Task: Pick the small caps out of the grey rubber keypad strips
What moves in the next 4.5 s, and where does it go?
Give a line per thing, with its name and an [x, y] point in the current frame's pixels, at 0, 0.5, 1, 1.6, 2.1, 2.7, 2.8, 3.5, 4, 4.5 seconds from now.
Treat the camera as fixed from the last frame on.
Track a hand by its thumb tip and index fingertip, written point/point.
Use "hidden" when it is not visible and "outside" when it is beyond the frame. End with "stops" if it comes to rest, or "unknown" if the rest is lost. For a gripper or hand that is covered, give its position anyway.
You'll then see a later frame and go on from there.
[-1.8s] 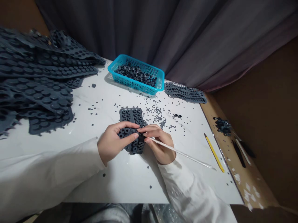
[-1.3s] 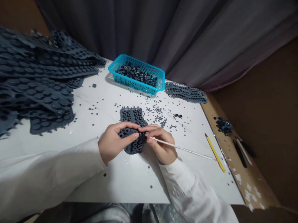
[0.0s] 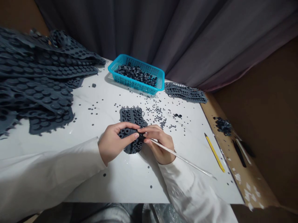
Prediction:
grey rubber keypad strip: [134, 140] [133, 141] [136, 139] [140, 136] [137, 137] [136, 137] [136, 137] stops
long thin white stick: [183, 159] [181, 161] [183, 152] [193, 158] [185, 158] [183, 162] [183, 164] [183, 167] [185, 160] [185, 161]
left hand: [138, 132]/[138, 129] [138, 132]/[138, 128] [139, 133]/[139, 127] [138, 136]/[134, 130] [139, 137]/[136, 129] [139, 137]/[139, 131] [140, 137]/[139, 131] [140, 137]/[139, 129] [140, 138]/[136, 131] [140, 142]/[137, 132]
right hand: [145, 141]/[144, 139] [146, 139]/[143, 138] [150, 134]/[149, 133] [155, 133]/[154, 131] [146, 143]/[145, 142] [144, 144]/[143, 143] [144, 145]/[143, 144] [144, 145]/[143, 143] [148, 141]/[147, 140] [146, 146]/[145, 145]

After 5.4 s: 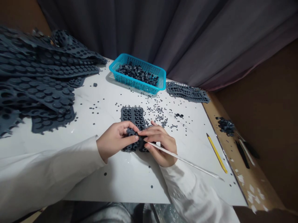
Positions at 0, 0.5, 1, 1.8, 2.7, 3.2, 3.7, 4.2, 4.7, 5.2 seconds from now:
long thin white stick: [185, 161] [185, 166] [187, 159] [187, 161] [185, 169] [188, 165] [187, 158] [188, 160] [186, 166] [187, 161]

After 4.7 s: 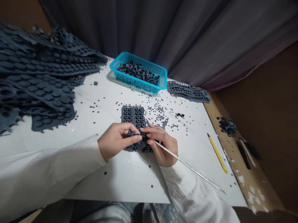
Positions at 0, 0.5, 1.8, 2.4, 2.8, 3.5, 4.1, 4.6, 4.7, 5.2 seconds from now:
long thin white stick: [188, 166] [189, 162] [190, 152] [188, 157] [190, 163] [189, 161] [189, 164] [184, 170] [184, 169] [188, 157]
left hand: [141, 137]/[136, 137] [141, 136]/[136, 136] [142, 137]/[138, 134] [141, 137]/[141, 131] [141, 138]/[142, 130] [141, 138]/[141, 134] [139, 138]/[139, 137] [140, 138]/[137, 139] [140, 138]/[137, 139] [141, 138]/[139, 136]

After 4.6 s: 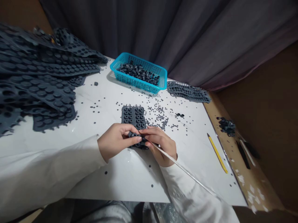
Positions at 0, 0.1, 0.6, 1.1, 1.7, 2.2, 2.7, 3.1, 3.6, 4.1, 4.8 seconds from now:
grey rubber keypad strip: [139, 141] [139, 141] [140, 141] [140, 140] [140, 140] [142, 139] [143, 139] [144, 143] [143, 145] [143, 146] [144, 137]
long thin white stick: [183, 169] [183, 168] [188, 157] [189, 167] [190, 165] [191, 165] [191, 162] [189, 157] [189, 163] [190, 167] [181, 163]
left hand: [140, 138]/[137, 139] [140, 138]/[137, 139] [141, 138]/[140, 135] [141, 137]/[139, 136] [141, 138]/[139, 136] [142, 142]/[144, 131] [139, 133]/[138, 129] [139, 135]/[138, 133] [141, 136]/[138, 135] [141, 136]/[137, 135] [141, 124]/[137, 118]
right hand: [147, 144]/[144, 142] [148, 143]/[145, 140] [150, 142]/[147, 142] [149, 144]/[146, 142] [149, 144]/[146, 143] [150, 140]/[149, 138] [152, 137]/[151, 135] [149, 143]/[147, 141] [148, 145]/[146, 142] [150, 144]/[147, 142] [173, 124]/[167, 119]

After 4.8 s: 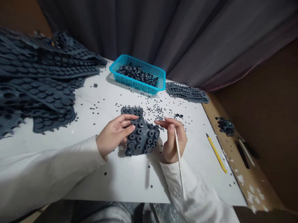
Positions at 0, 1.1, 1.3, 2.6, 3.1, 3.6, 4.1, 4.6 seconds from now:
grey rubber keypad strip: [142, 138] [142, 137] [142, 140] [138, 135] [137, 136] [135, 136] stops
long thin white stick: [180, 163] [181, 163] [182, 162] [178, 169] [174, 171] [166, 173] [165, 170] [166, 166]
left hand: [139, 125]/[136, 119] [142, 135]/[144, 127] [143, 141]/[143, 125] [138, 135]/[139, 128] [137, 134]/[139, 127] [138, 132]/[137, 126] stops
right hand: [172, 124]/[165, 120] [150, 140]/[148, 134] [152, 139]/[149, 134] [145, 145]/[143, 141] [144, 145]/[141, 142] [141, 146]/[138, 139] [142, 144]/[138, 137] [145, 142]/[142, 136]

